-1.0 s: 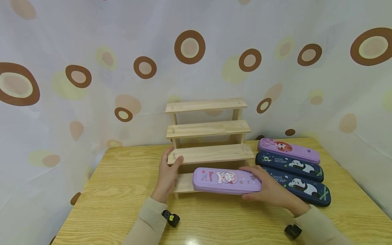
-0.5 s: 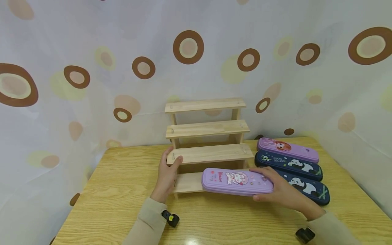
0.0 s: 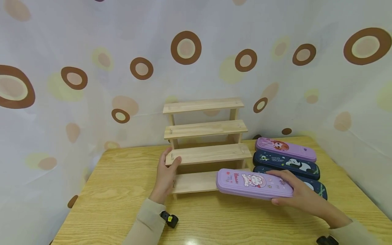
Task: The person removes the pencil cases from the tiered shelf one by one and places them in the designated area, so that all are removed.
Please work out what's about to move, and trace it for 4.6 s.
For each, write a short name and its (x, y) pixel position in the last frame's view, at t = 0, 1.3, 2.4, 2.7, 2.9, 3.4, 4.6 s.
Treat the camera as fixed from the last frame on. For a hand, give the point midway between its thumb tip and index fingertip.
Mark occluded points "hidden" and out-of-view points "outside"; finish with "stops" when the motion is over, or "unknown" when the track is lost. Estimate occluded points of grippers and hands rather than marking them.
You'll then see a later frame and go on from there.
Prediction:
purple bunny pencil case: (254, 183) (296, 196) (298, 204) (298, 205) stops
right hand: (270, 183) (310, 195) (313, 202) (313, 205) (314, 206) (313, 200) (285, 180)

